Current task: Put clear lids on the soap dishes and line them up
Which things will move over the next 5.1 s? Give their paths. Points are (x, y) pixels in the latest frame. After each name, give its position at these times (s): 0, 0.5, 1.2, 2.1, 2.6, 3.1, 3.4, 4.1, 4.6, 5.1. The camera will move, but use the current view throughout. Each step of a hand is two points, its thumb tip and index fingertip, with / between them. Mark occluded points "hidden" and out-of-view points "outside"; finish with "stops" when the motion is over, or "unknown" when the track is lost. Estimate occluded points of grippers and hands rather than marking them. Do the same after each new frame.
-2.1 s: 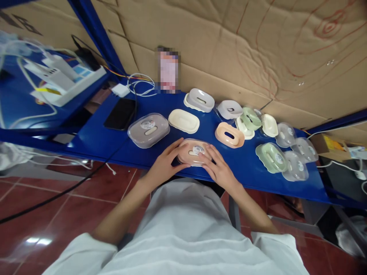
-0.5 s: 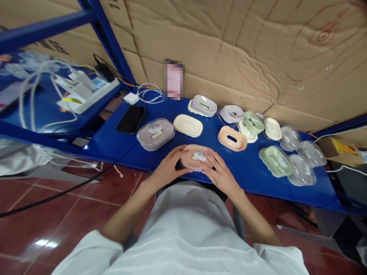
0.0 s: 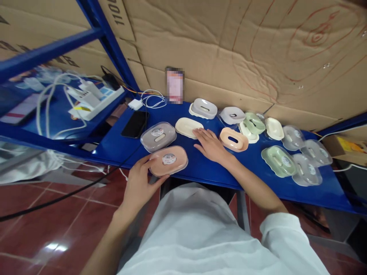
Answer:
peach soap dish with clear lid: (168, 160) (176, 134) stops
cream soap dish base: (189, 128) (204, 157) (204, 158) (203, 158) (203, 158) (203, 157) (203, 157) hidden hidden hidden
peach slotted soap dish tray: (234, 140) (234, 140) (232, 153) (203, 157) (204, 156) (204, 156) (203, 156) (201, 155) (199, 156) (201, 140)
clear lid with sticker: hidden hidden hidden hidden (225, 121) (225, 121) (226, 125) (203, 150) (201, 154) (201, 138)
clear lid with sticker: hidden hidden hidden hidden hidden hidden (225, 124) (221, 137) (221, 137) (234, 148)
left hand: (165, 174)/(157, 159) (183, 148)/(171, 132) (194, 167)/(196, 164) (193, 168)/(198, 162) (193, 167)/(199, 162) (193, 167)/(198, 162) (193, 167)/(198, 162) (193, 165)/(191, 146) (193, 166)/(195, 150) (200, 149)/(194, 140)
right hand: (196, 144)/(192, 132) (222, 165)/(217, 156) (256, 147)/(256, 139) (206, 171)/(200, 163) (229, 133)/(224, 126) (227, 128)/(228, 118) (226, 131)/(229, 123) (214, 165)/(208, 150) (209, 167)/(199, 157) (234, 162)/(235, 151)

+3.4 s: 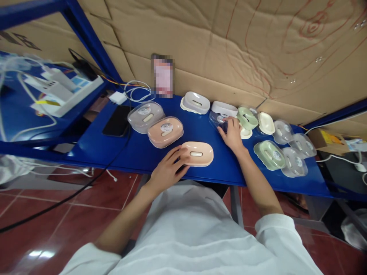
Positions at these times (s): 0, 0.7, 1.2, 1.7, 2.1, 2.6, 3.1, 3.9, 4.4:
peach slotted soap dish tray: (197, 154) (195, 153) (193, 154) (193, 137) (200, 124) stops
clear lid with sticker: (220, 120) (197, 148) (194, 152) (193, 135) (201, 121) stops
clear lid with sticker: (218, 119) (215, 133) (215, 133) (228, 144) (203, 156) (184, 150) stops
lavender slotted soap dish tray: (224, 109) (224, 109) (224, 109) (224, 109) (224, 109) (225, 129) (220, 153) (221, 153) (215, 160)
cream soap dish base: (245, 132) (245, 132) (245, 132) (245, 132) (245, 132) (245, 132) (244, 128) (218, 165) (215, 161)
left hand: (187, 166)/(191, 160) (186, 164)/(184, 144) (186, 165)/(187, 148) (193, 147)/(186, 137) (206, 170)/(211, 159) (181, 163)/(187, 152) (203, 174)/(212, 164) (205, 165)/(210, 161) (205, 173)/(205, 169)
right hand: (219, 126)/(222, 119) (208, 162)/(201, 148) (203, 165)/(193, 155) (228, 158)/(229, 147) (231, 136)/(226, 126) (219, 138)/(220, 133) (234, 142)/(238, 130) (225, 169)/(231, 154) (221, 173)/(217, 164)

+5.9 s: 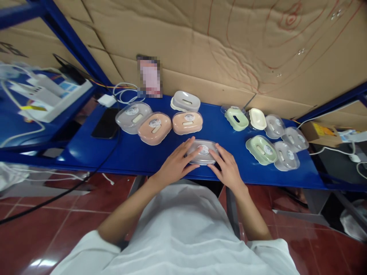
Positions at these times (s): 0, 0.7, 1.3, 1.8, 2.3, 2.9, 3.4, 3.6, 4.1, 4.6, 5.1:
clear lid with sticker: (202, 150) (225, 121) stops
lavender slotted soap dish tray: (202, 153) (225, 123) stops
lavender slotted soap dish tray: (186, 101) (187, 100) (197, 139) (205, 146) (207, 140) (203, 149) (194, 153) (195, 154) (194, 153) (193, 153) (190, 151)
cream soap dish base: (174, 105) (174, 105) (174, 105) (185, 107) (186, 119) (195, 158) (194, 155) (194, 155) (194, 155) (193, 154) (190, 153)
clear lid with sticker: (228, 110) hidden hidden hidden hidden hidden hidden hidden hidden (236, 115) (195, 143)
left hand: (197, 165)/(202, 148) (185, 112)/(191, 101) (195, 149)/(196, 146) (180, 113)/(181, 110) (176, 132)/(177, 128) (186, 164)/(191, 151) (186, 167)/(191, 159) (185, 166)/(191, 160) (185, 166)/(191, 160) (184, 165)/(190, 158) (184, 162)/(179, 140)
right hand: (211, 165)/(209, 150) (217, 147)/(222, 133) (208, 159)/(210, 144) (207, 158)/(205, 151) (208, 151)/(205, 145) (209, 162)/(204, 155) (201, 168)/(195, 160) (224, 142)/(229, 130) (235, 125)/(237, 115) (230, 115)/(235, 109) (201, 156)/(200, 139)

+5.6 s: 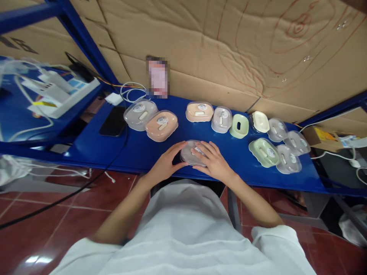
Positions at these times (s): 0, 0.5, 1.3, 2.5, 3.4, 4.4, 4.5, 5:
peach soap dish with clear lid: (162, 125) (162, 125) (180, 117) (180, 110) stops
lavender slotted soap dish tray: (195, 154) (198, 137) (205, 121) stops
clear lid with sticker: (195, 151) (198, 136) (206, 119) stops
green slotted soap dish tray: (239, 126) (239, 126) (229, 142) (200, 147) (199, 152) (196, 154) stops
cream soap dish base: (261, 121) (261, 121) (261, 121) (202, 163) (199, 154) hidden hidden hidden
clear lid with sticker: hidden hidden hidden (256, 124) (256, 124) (197, 149) stops
left hand: (189, 163)/(188, 143) (182, 156)/(184, 143) (198, 144)/(202, 132) (189, 159)/(191, 152) (190, 164)/(193, 158) (190, 163)/(188, 142) (190, 163)/(189, 143) (189, 163)/(190, 151)
right hand: (193, 167)/(190, 151) (199, 148)/(195, 134) (218, 153)/(219, 144) (218, 163)/(213, 159) (221, 148)/(217, 139) (203, 160)/(198, 147) (201, 162)/(196, 149) (198, 167)/(193, 155)

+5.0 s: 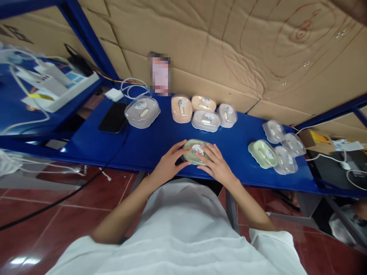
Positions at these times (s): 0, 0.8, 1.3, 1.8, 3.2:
green slotted soap dish tray: (197, 153) (209, 103) (212, 103) stops
clear lid with sticker: (197, 150) (210, 100) (213, 100) stops
green soap dish with clear lid: (263, 154) (263, 154) (262, 151) (250, 121) (250, 121)
lavender soap dish with clear lid: (286, 160) (286, 160) (286, 160) (281, 153) (262, 125)
lavender soap dish with clear lid: (274, 131) (274, 131) (274, 131) (274, 131) (250, 153)
right hand: (199, 166)/(194, 154) (211, 113)/(216, 98) (256, 155)/(264, 149) (275, 149)/(287, 147) (249, 164)/(251, 157)

